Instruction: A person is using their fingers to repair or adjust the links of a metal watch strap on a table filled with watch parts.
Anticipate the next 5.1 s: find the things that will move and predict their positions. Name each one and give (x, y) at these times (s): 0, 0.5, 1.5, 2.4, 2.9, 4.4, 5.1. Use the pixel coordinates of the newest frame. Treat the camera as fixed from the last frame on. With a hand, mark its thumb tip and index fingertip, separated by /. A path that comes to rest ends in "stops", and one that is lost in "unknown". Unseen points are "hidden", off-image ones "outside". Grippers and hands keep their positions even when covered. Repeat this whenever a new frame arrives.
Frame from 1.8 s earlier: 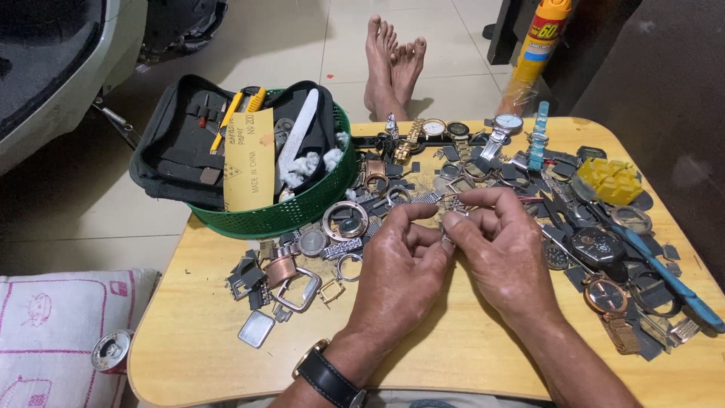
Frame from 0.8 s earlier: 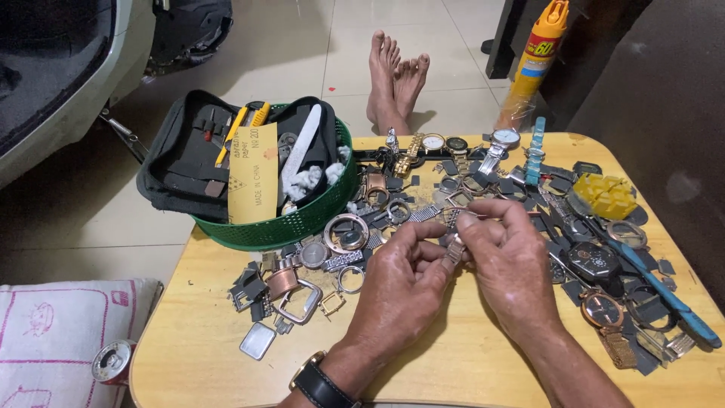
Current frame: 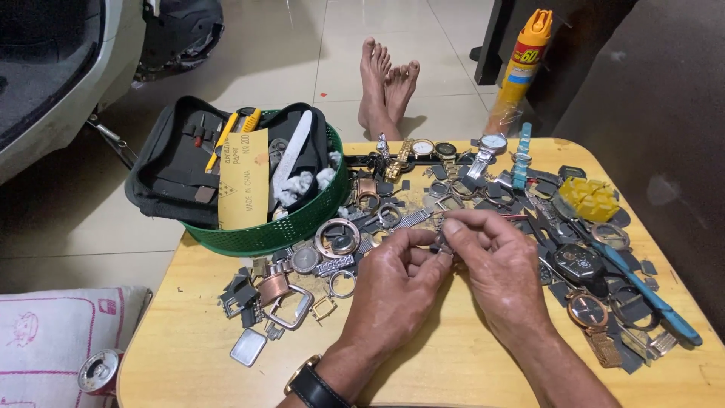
left hand: (444, 265)/(441, 245) (435, 254)/(439, 261) (429, 264)/(407, 211) (429, 265)/(411, 214) (430, 276)/(422, 221) (443, 257)/(446, 273) (442, 260)/(448, 267)
right hand: (450, 234)/(448, 217) (442, 237)/(443, 220) (427, 249)/(441, 215) (437, 241)/(435, 227) (441, 239)/(452, 215) (446, 239)/(454, 212) (449, 238)/(447, 217)

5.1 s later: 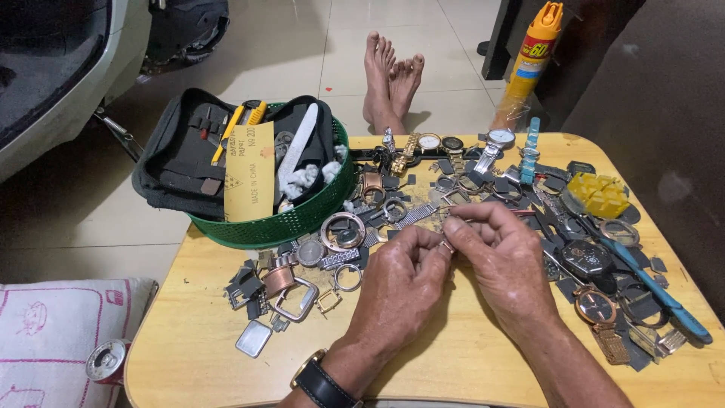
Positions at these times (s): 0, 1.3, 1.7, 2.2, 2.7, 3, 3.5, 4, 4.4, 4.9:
metal link watch strap: (446, 241) (437, 230) (436, 232) (441, 235) (442, 233) (443, 237) (449, 224) (441, 234) (447, 224) (441, 234)
left hand: (447, 253)/(452, 261) (425, 235)/(433, 238) (426, 237)/(437, 242) (431, 244)/(443, 243) (430, 243)/(443, 245) (435, 245)/(446, 246) (432, 244)/(442, 243) (435, 245)/(446, 244) stops
right hand: (454, 232)/(452, 211) (443, 225)/(447, 202) (444, 224)/(451, 206) (449, 221)/(453, 204) (441, 226)/(452, 203) (449, 221)/(454, 205) (441, 230)/(452, 204) (447, 221)/(457, 202) (438, 238)/(449, 202) (445, 231)/(453, 200)

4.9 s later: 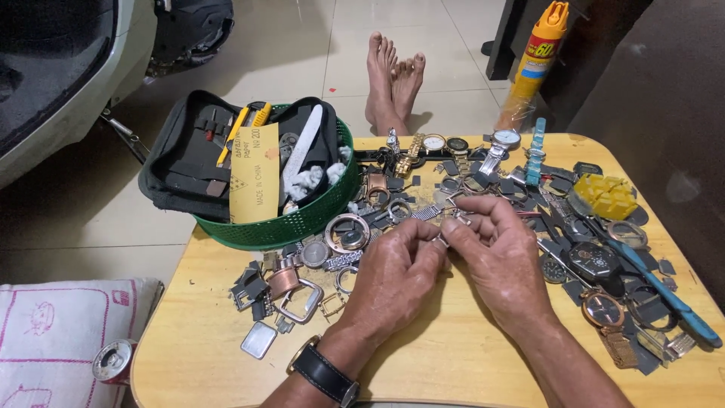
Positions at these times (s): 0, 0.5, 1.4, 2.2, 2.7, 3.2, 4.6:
metal link watch strap: (445, 235) (434, 237) (428, 232) (440, 246) (434, 226) (436, 230) (452, 229)
left hand: (437, 250)/(448, 250) (441, 246)/(440, 237) (438, 229)/(436, 233) (420, 237)/(403, 204) (420, 222)/(406, 203) (435, 259)/(423, 199) (451, 253)/(441, 232)
right hand: (449, 231)/(457, 200) (454, 223)/(464, 206) (446, 237)/(449, 212) (445, 229)/(447, 213) (435, 241)/(445, 224) (427, 230)/(443, 221) (449, 234)/(462, 209)

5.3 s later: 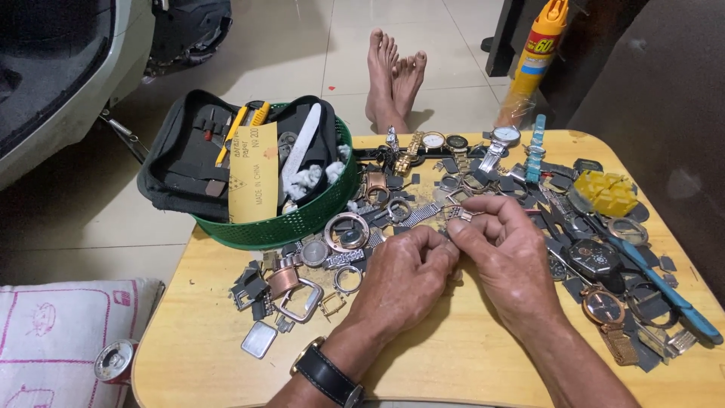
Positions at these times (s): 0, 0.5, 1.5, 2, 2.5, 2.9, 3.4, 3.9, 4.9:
metal link watch strap: (458, 222) (454, 239) (457, 236) (450, 232) (460, 246) (460, 234) (448, 228) (456, 217) (452, 217)
left hand: (450, 257)/(458, 264) (446, 257)/(455, 259) (451, 253)/(459, 259) (448, 253)/(459, 252) (457, 272)/(460, 268) (456, 263)/(459, 264) (447, 248)/(456, 224) (450, 253)/(450, 211) (456, 235)/(455, 204)
right hand: (453, 223)/(465, 203) (452, 220)/(464, 205) (471, 212)/(480, 197) (445, 222)/(464, 201) (456, 220)/(472, 200) (459, 224)/(471, 196) (450, 220)/(472, 201) (452, 228)/(466, 207) (455, 222)/(458, 210)

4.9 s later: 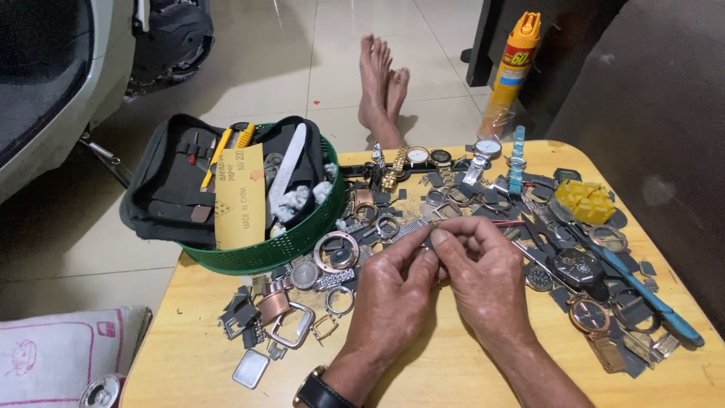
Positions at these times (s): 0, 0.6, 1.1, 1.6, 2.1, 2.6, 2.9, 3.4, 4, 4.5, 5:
metal link watch strap: (432, 240) (434, 243) (425, 249) (425, 250) (431, 237) (429, 242) (433, 245) (434, 263) (437, 262) (440, 252) (432, 258)
left hand: (435, 259)/(434, 227) (441, 259)/(453, 227) (433, 263)/(443, 236) (434, 267)/(435, 229) (433, 275)/(432, 234) (425, 273)/(405, 223) (425, 274)/(403, 220) (426, 278)/(404, 222) (436, 282)/(443, 258) (441, 276)/(437, 269) (440, 277)/(435, 261)
right hand: (435, 244)/(438, 231) (439, 240)/(438, 227) (430, 239)/(426, 230) (424, 242)/(424, 229) (429, 246)/(436, 220) (424, 253)/(432, 229) (424, 253)/(431, 234) (433, 249)/(445, 227) (448, 239)/(456, 226) (437, 249)/(455, 221) (442, 244)/(453, 223)

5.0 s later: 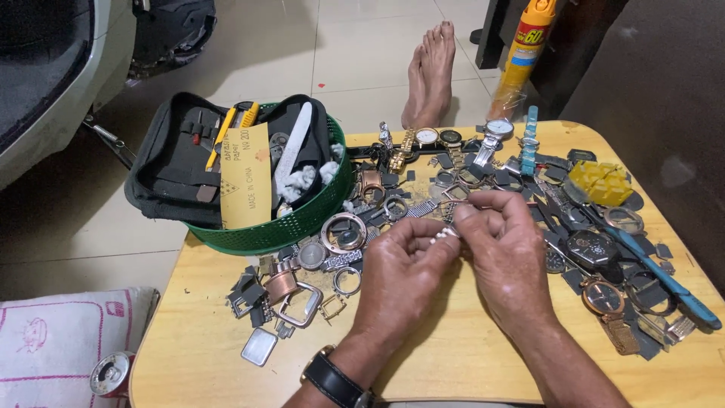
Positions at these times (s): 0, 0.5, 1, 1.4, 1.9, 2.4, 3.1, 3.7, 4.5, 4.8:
metal link watch strap: (447, 232) (455, 214) (455, 235) (455, 234) (454, 237) (454, 237) (457, 231) (456, 235) (461, 213) (458, 212)
left hand: (457, 249)/(452, 234) (441, 242)/(428, 205) (449, 249)/(432, 200) (448, 251)/(438, 206) (448, 249)/(438, 206) (446, 249)/(438, 207) (449, 249)/(438, 206) (445, 248)/(441, 208) (446, 243)/(430, 202) (443, 241)/(427, 200)
right hand: (459, 218)/(470, 198) (443, 233)/(461, 188) (465, 210)/(476, 195) (468, 212)/(476, 194) (457, 217)/(471, 194) (456, 217)/(477, 192) (456, 220)/(475, 192) (467, 208)/(471, 193) (445, 231)/(468, 192) (443, 229)/(465, 191)

